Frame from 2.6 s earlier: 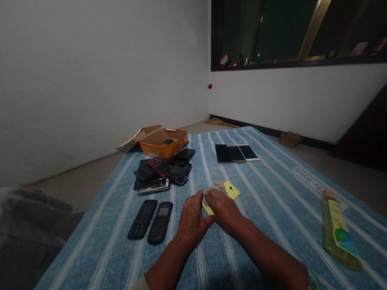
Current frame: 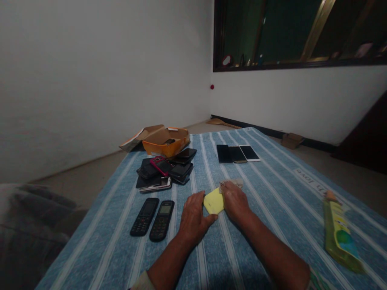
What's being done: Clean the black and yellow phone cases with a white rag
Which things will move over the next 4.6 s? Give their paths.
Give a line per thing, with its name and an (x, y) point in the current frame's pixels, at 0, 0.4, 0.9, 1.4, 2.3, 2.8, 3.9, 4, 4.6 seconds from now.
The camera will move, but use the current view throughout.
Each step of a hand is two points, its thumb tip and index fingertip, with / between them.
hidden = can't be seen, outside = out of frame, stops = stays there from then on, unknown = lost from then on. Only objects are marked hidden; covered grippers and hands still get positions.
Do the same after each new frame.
yellow phone case: (220, 199) (214, 203) (211, 204) (213, 202) (229, 191) (229, 190) (223, 197) (223, 197) (232, 188)
white rag: (234, 184) (224, 185) (223, 187) (230, 188) (216, 188) (217, 184) (232, 179) (232, 179) (223, 179)
left hand: (212, 216)/(206, 194) (211, 215)/(207, 194) (211, 213)/(208, 194) (212, 214)/(209, 196) (211, 212)/(206, 191) (210, 213)/(206, 188) (212, 214)/(213, 191) stops
right hand: (225, 192)/(220, 191) (219, 197)/(214, 194) (214, 202)/(210, 197) (221, 201)/(217, 194) (207, 203)/(202, 199) (209, 199)/(204, 198) (237, 183)/(229, 176) (237, 184)/(230, 177) (209, 194)/(209, 200)

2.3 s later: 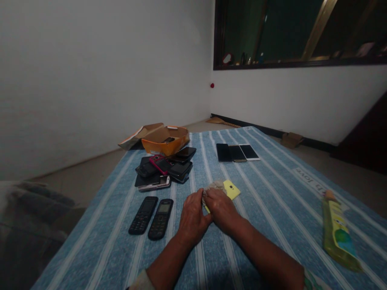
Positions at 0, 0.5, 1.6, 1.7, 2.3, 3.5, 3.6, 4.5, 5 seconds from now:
yellow phone case: (228, 190) (228, 189) (222, 196) (222, 196) (232, 187) (220, 197) (220, 197) (221, 197) (218, 199)
white rag: (215, 187) (217, 183) (232, 178) (231, 178) (222, 178) (230, 180) (230, 181) (236, 176) (225, 185)
left hand: (210, 211)/(205, 190) (209, 212)/(205, 187) (211, 213)/(212, 190) (211, 214)/(212, 190) (212, 215)/(214, 191) (209, 216)/(210, 191) (209, 216)/(209, 191) (210, 218)/(209, 196) (211, 219)/(208, 197)
right hand: (206, 202)/(202, 198) (209, 198)/(203, 196) (237, 182)/(229, 175) (236, 183)/(229, 176) (209, 193)/(209, 199) (236, 185)/(227, 176) (236, 185)/(227, 178) (241, 180)/(234, 170) (229, 189)/(222, 181)

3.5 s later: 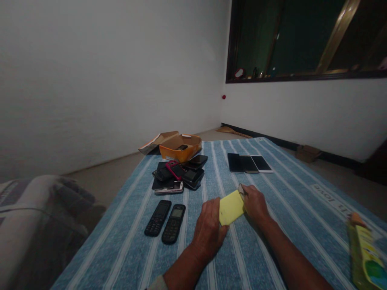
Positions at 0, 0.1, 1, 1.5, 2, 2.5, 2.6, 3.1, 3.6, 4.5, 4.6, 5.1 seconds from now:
yellow phone case: (233, 206) (232, 206) (233, 206) (230, 208) (228, 209) (228, 208) (229, 208) (229, 207) (228, 208) (228, 208) (228, 207) (224, 205)
white rag: (242, 190) (242, 191) (249, 186) (236, 195) (232, 193) (242, 201) (242, 199) (239, 189) (242, 197) (246, 201) (243, 199) (240, 205)
left hand: (221, 224)/(223, 199) (221, 225)/(222, 199) (222, 227)/(221, 204) (222, 228)/(220, 205) (222, 229)/(219, 206) (223, 229)/(221, 216) (224, 229)/(221, 216) (222, 230)/(221, 208) (222, 228)/(219, 214) (221, 228)/(219, 216) stops
right hand: (248, 195)/(239, 186) (248, 195)/(239, 187) (254, 190)/(247, 180) (241, 199)/(234, 191) (238, 197)/(230, 191) (247, 210)/(238, 204) (246, 204)/(239, 201) (241, 192)/(237, 193) (245, 198)/(242, 201) (250, 205)/(244, 208) (247, 203)/(240, 205) (235, 222)/(223, 210)

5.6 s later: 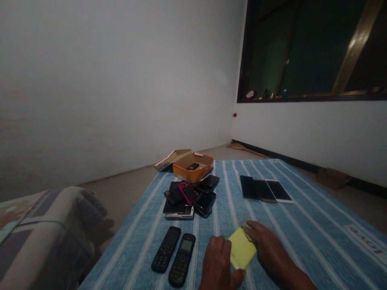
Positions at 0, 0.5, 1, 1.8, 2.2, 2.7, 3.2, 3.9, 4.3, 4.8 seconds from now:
yellow phone case: (243, 246) (242, 246) (242, 243) (241, 232) (241, 239) (241, 231) (240, 236) (247, 227) stops
white rag: (247, 232) (247, 223) (250, 218) (256, 239) (267, 234) (257, 238) (249, 246) (244, 253) (245, 250) (245, 257)
left hand: (236, 274)/(232, 252) (235, 273)/(232, 251) (230, 270)/(231, 240) (228, 266)/(230, 242) (230, 266)/(230, 243) (229, 263)/(230, 243) (231, 264)/(230, 244) (240, 258)/(238, 243) (240, 251)/(235, 237) (240, 254)/(240, 251)
right hand: (251, 236)/(240, 229) (253, 228)/(243, 223) (255, 223)/(244, 213) (245, 249)/(233, 240) (254, 238)/(244, 230) (244, 248)/(233, 238) (249, 246)/(239, 238) (239, 245)/(237, 245) (242, 251)/(241, 252) (244, 254)/(238, 238)

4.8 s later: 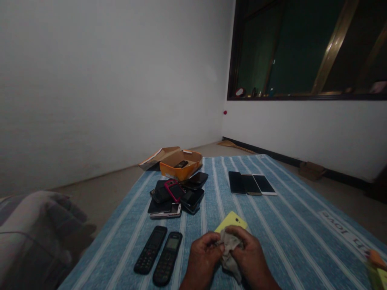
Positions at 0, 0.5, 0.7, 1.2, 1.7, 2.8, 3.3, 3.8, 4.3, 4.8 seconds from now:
yellow phone case: (232, 222) (227, 230) (225, 237) (227, 233) (227, 234) (233, 225) (223, 241) (224, 241) (227, 239) (232, 233)
white rag: (230, 251) (228, 237) (230, 225) (225, 232) (227, 230) (218, 233) hidden hidden hidden hidden
left hand: (225, 249)/(225, 246) (219, 247)/(222, 233) (216, 248)/(216, 230) (222, 262)/(219, 235) (222, 262)/(221, 237) (224, 258)/(222, 233) (222, 259)/(220, 232) (219, 264)/(218, 230) (218, 260)/(225, 234) (218, 259)/(225, 235)
right hand: (229, 249)/(224, 233) (236, 238)/(225, 237) (237, 230)/(227, 229) (233, 247)/(221, 231) (234, 240)/(223, 228) (220, 241)/(213, 235) (220, 233)/(217, 235) (222, 228)/(219, 233) (224, 223)/(223, 231) (249, 219)/(240, 219)

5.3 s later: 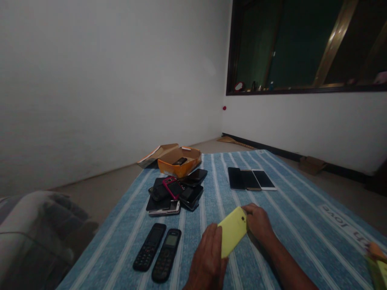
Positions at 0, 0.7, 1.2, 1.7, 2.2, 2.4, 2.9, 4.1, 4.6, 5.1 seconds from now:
yellow phone case: (232, 230) (230, 228) (229, 223) (229, 226) (229, 229) (229, 231) (229, 233) (229, 238) stops
white rag: hidden (251, 224) (222, 233) (220, 239) (221, 247) (213, 251) (209, 254) (230, 220) (224, 222) (224, 223)
left hand: (214, 255)/(219, 230) (216, 252)/(218, 228) (218, 254)/(217, 229) (223, 255)/(219, 230) (217, 263)/(220, 228) (212, 264)/(218, 228) (207, 271)/(217, 227) (231, 275)/(223, 226) (228, 266)/(221, 225) (227, 263)/(221, 226)
right hand: (250, 218)/(237, 212) (258, 221)/(250, 225) (227, 242)/(218, 240) (227, 254)/(215, 252) (228, 255)/(217, 259) (219, 266)/(210, 273) (213, 262)/(200, 258) (236, 223)/(227, 224) (230, 226)/(223, 228) (230, 226)/(223, 227)

